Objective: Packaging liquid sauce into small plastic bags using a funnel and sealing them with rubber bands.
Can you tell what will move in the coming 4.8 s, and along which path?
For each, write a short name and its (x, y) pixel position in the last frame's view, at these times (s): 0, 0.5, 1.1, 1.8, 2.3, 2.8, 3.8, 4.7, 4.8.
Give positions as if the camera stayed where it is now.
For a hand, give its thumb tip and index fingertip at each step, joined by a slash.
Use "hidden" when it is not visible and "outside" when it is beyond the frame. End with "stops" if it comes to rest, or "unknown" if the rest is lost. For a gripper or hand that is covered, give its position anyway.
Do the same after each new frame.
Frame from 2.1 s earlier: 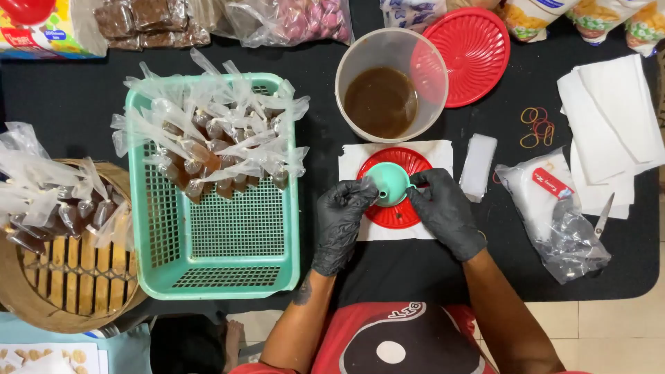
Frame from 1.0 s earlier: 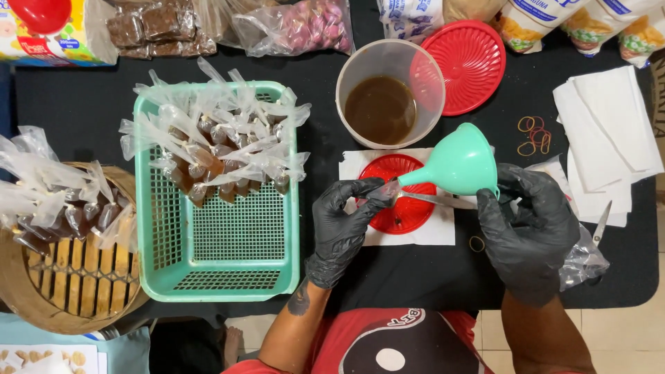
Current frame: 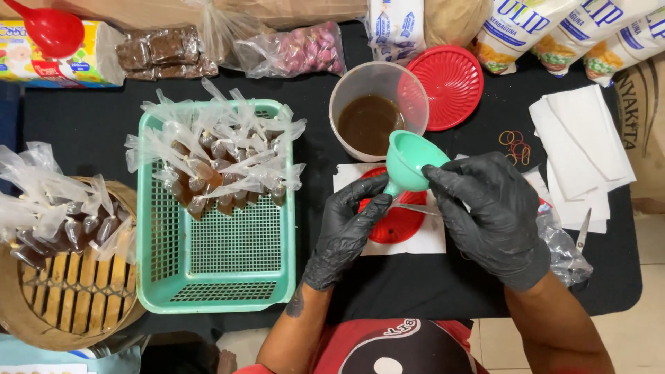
mint green plastic funnel: (412, 163) (415, 159) (393, 149) (352, 144) (337, 150) (339, 152) (348, 161) (345, 166) (345, 167)
small metal ladle: (414, 208) (414, 208) (414, 208) (414, 208) (414, 208) (412, 207) (404, 205) (407, 116) (407, 116)
small clear plastic sauce bag: (387, 197) (388, 196) (384, 196) (373, 202) (361, 198) hidden hidden hidden hidden
left hand: (397, 198)/(391, 179) (396, 194)/(394, 175) (382, 180)/(393, 175) (373, 165)/(376, 163) (346, 178)/(338, 161) (350, 174)/(335, 164) (340, 184)/(333, 175) (338, 173)/(337, 166) (339, 174)/(338, 168)
right hand: (441, 191)/(434, 164) (443, 194)/(429, 173) (431, 185)/(443, 145) (378, 214)/(377, 204) (513, 244)/(557, 175) (439, 213)/(440, 197) (435, 200)/(432, 195) (427, 98)/(438, 95) (425, 101)/(436, 97)

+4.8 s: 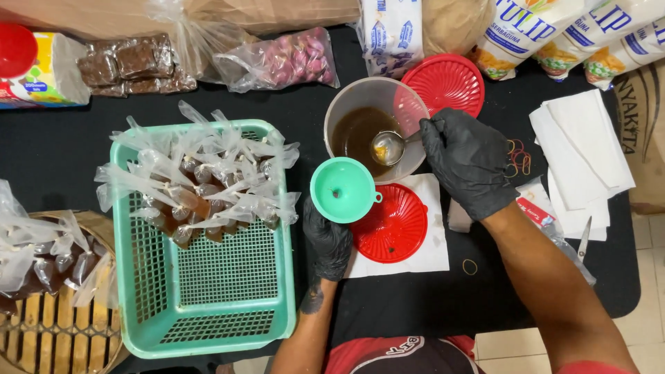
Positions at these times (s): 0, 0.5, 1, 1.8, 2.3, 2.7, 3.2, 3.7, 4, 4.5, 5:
mint green plastic funnel: (343, 190) (342, 189) (351, 189) (355, 186) (364, 179) (372, 176) (371, 189) (379, 196) (379, 196) (379, 192) (335, 182)
small metal ladle: (409, 139) (412, 139) (422, 146) (430, 132) (430, 146) (400, 220) (411, 240) (421, 244) (425, 238) (422, 244) (500, 215)
small clear plastic sauce bag: hidden hidden hidden hidden (344, 209) (344, 215) (343, 225) (348, 230) (348, 229) (349, 225) hidden
left hand: (337, 198)/(335, 191) (337, 198)/(336, 191) (338, 204)/(339, 195) (341, 204)/(339, 192) (349, 200)/(348, 188) (350, 202)/(348, 189) (355, 214)/(351, 193) (358, 218)/(360, 201) (359, 219)/(359, 199) (360, 213)/(358, 196) (320, 202)/(320, 185)
right hand: (427, 120)/(439, 116) (427, 118)/(444, 120) (442, 117)/(459, 122) (473, 96)/(473, 102) (480, 87)/(494, 122) (420, 239)/(421, 224) (475, 292)/(450, 302) (472, 285)/(453, 301) (475, 287)/(457, 298) (461, 288)/(446, 288) (575, 254)/(559, 233)

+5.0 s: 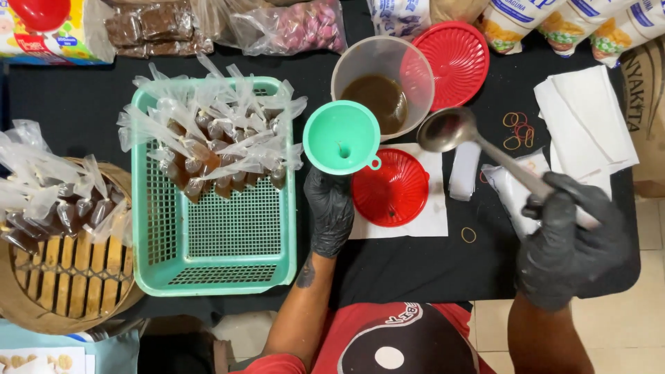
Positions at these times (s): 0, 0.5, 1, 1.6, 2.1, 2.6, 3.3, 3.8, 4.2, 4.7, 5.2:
mint green plastic funnel: (342, 137) (360, 158) (376, 166) (387, 185) (396, 191) stops
small metal ladle: (497, 155) (418, 199) hidden hidden hidden (453, 207) stops
small clear plastic sauce bag: hidden hidden hidden (351, 169) (384, 180) (396, 183) (411, 145) (406, 155) (390, 142) (354, 148) (361, 159)
left hand: (327, 157)/(328, 143) (354, 187)/(356, 176) (359, 192)/(363, 172) (358, 167)/(357, 165) (384, 181)/(383, 177) (391, 177)/(395, 178) (400, 167)/(411, 157) (400, 169)/(409, 162) (388, 152)/(406, 150) (373, 138)/(388, 142) (397, 146)/(403, 156)
right hand: (564, 186)/(552, 175) (440, 204)/(453, 177) (410, 210)/(406, 180) (409, 190)/(405, 193) (400, 191)/(394, 177) (401, 177)/(411, 147) (417, 142)/(421, 139) (419, 127)/(422, 125) (473, 153)/(452, 108) (381, 187)/(398, 169) (376, 183)/(380, 173)

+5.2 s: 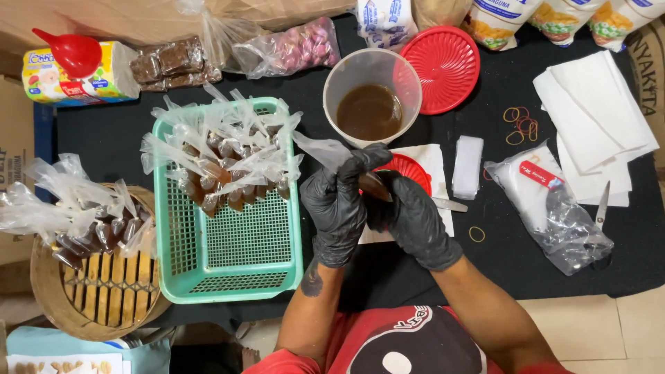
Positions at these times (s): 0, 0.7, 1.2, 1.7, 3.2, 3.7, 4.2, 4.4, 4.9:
small clear plastic sauce bag: (348, 164) (347, 161) (348, 159) (342, 158) (384, 194) (394, 184) (381, 197) (383, 191) (385, 177)
left hand: (372, 149)/(380, 157) (359, 144)/(368, 146) (350, 151)/(367, 150) (355, 140)/(365, 144) (365, 195)/(372, 190) (385, 179)/(377, 175) (377, 199)/(375, 198) (374, 192)/(372, 189) (376, 174)/(374, 161)
right hand: (371, 186)/(374, 176) (371, 191)/(381, 163) (374, 202)/(381, 176) (376, 195)/(385, 172) (417, 188)/(417, 191) (398, 224)/(390, 219) (388, 191)/(388, 188) (395, 192)/(397, 183) (397, 195)/(402, 176)

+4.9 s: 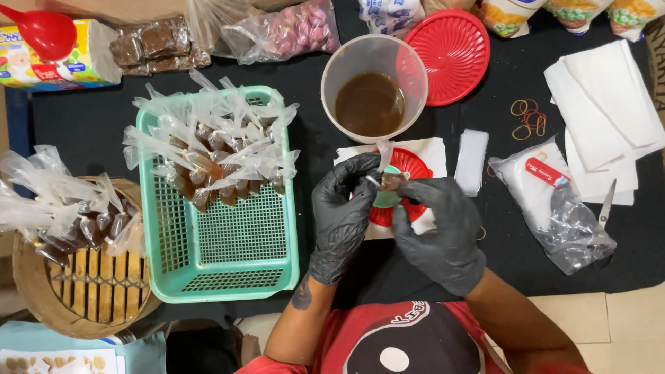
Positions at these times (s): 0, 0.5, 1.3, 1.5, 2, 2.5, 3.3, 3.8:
small clear plastic sauce bag: (388, 179) (381, 177) (398, 185) (403, 189) (393, 177) (398, 173) (386, 177) (383, 171)
left hand: (377, 176)/(375, 162) (388, 180)/(375, 167) (391, 191)/(385, 181) (399, 204)/(396, 184) (389, 190)/(379, 164) (390, 192)/(370, 163) (384, 195)/(368, 166) (382, 192)/(366, 165)
right hand: (400, 198)/(406, 179) (394, 184)/(392, 175) (397, 189)/(396, 187) (398, 194)/(401, 188) (406, 189)/(403, 182) (402, 188)/(405, 184) (392, 193)/(398, 190) (388, 192)/(395, 188)

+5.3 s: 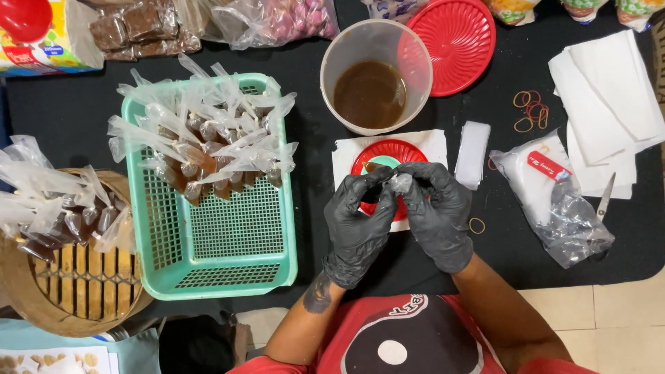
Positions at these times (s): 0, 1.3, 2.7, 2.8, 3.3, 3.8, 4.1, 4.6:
small clear plastic sauce bag: (391, 180) (388, 202) (210, 126) stops
small clear plastic sauce bag: hidden hidden (474, 150) (474, 150) (474, 150) (474, 159) (485, 143) (524, 111)
left hand: (390, 185)/(385, 173) (394, 207)/(393, 198) (369, 170)/(358, 146) (357, 165)/(351, 144) (344, 161)/(344, 152) (348, 158)/(352, 144) (344, 163)/(347, 152) (341, 167)/(344, 153)
right hand: (396, 176)/(402, 170) (453, 174)/(461, 169) (396, 214)/(389, 198) (439, 190)/(433, 179) (473, 171)/(479, 160) (506, 161)/(514, 155) (545, 138)/(541, 140) (574, 119)/(566, 124)

